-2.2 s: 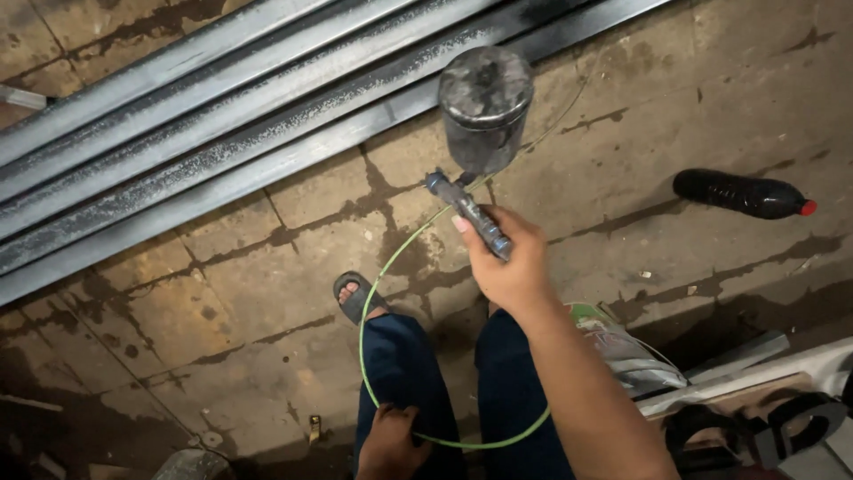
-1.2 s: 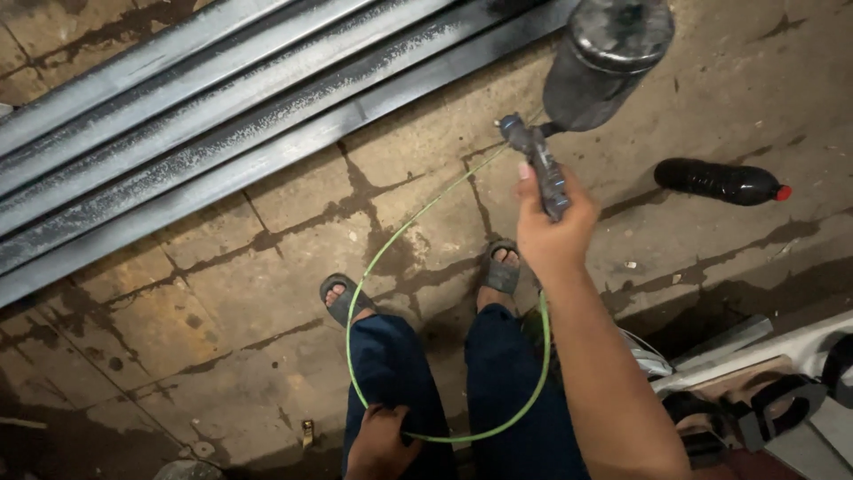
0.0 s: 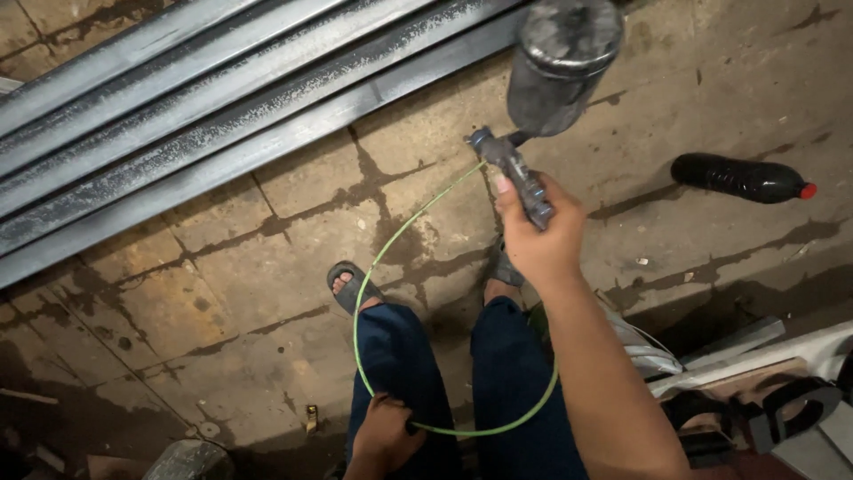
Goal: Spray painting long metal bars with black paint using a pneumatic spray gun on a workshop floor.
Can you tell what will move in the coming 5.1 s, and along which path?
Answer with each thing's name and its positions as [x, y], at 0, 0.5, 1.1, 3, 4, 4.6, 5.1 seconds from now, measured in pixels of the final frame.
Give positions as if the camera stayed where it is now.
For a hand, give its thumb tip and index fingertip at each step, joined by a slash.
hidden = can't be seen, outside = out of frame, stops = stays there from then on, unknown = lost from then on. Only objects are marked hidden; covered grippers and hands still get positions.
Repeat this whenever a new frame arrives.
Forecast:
gray pneumatic spray gun with paint cup: [522, 141] [457, 166] [581, 106] [689, 90] [629, 76] [598, 116] [553, 191]
green air hose: [356, 341] [357, 343] [359, 331] [357, 239] [413, 209] [382, 207] [351, 173]
left hand: [426, 430]/[412, 434] [423, 428]/[412, 434] [419, 426]/[423, 416] outside [415, 239]/[401, 223] [406, 247]/[409, 229] [394, 229]/[389, 209]
right hand: [503, 187]/[506, 199] [451, 212]/[457, 207] [550, 154]/[547, 169] [640, 144]/[597, 179] [606, 104]/[586, 102] [565, 141]/[560, 129] [515, 204]/[506, 185]

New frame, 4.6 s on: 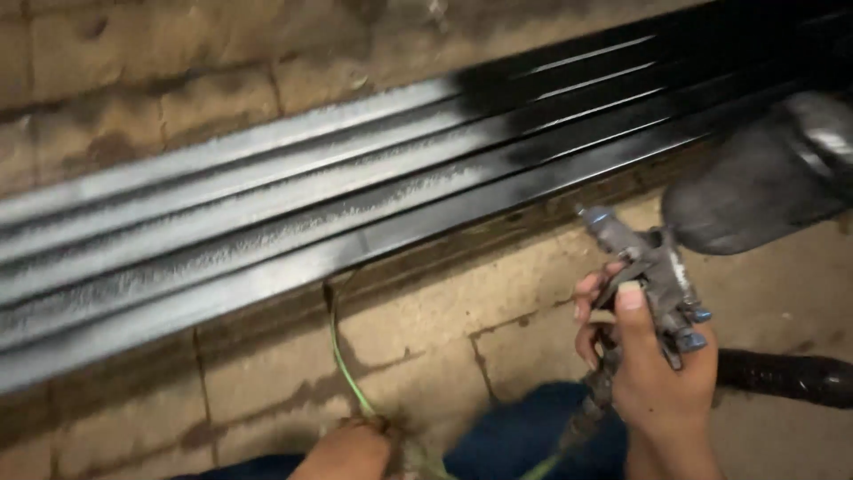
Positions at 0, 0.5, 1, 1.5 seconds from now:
gray pneumatic spray gun with paint cup: [658, 251] [651, 335] [563, 299] [565, 311]
green air hose: [363, 400] [327, 353] [375, 440] hidden
left hand: [391, 463]/[397, 434] [376, 434]/[371, 405] outside unknown
right hand: [623, 283]/[607, 273] [588, 361]/[560, 337] [541, 333]/[531, 316] [545, 340]/[533, 322]

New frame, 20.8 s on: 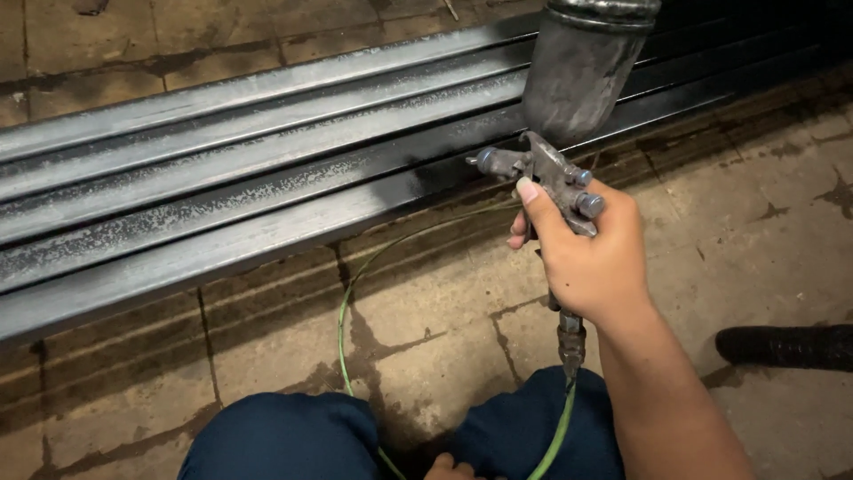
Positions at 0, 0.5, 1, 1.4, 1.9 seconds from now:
gray pneumatic spray gun with paint cup: [557, 157] [594, 147] [650, 137] [720, 117] [750, 70]
green air hose: hidden hidden [340, 358] [378, 370] [424, 365]
right hand: [526, 184]/[521, 221] [564, 168]/[555, 194] [613, 150]/[601, 179] [683, 139]/[647, 150] [724, 118]/[758, 81]

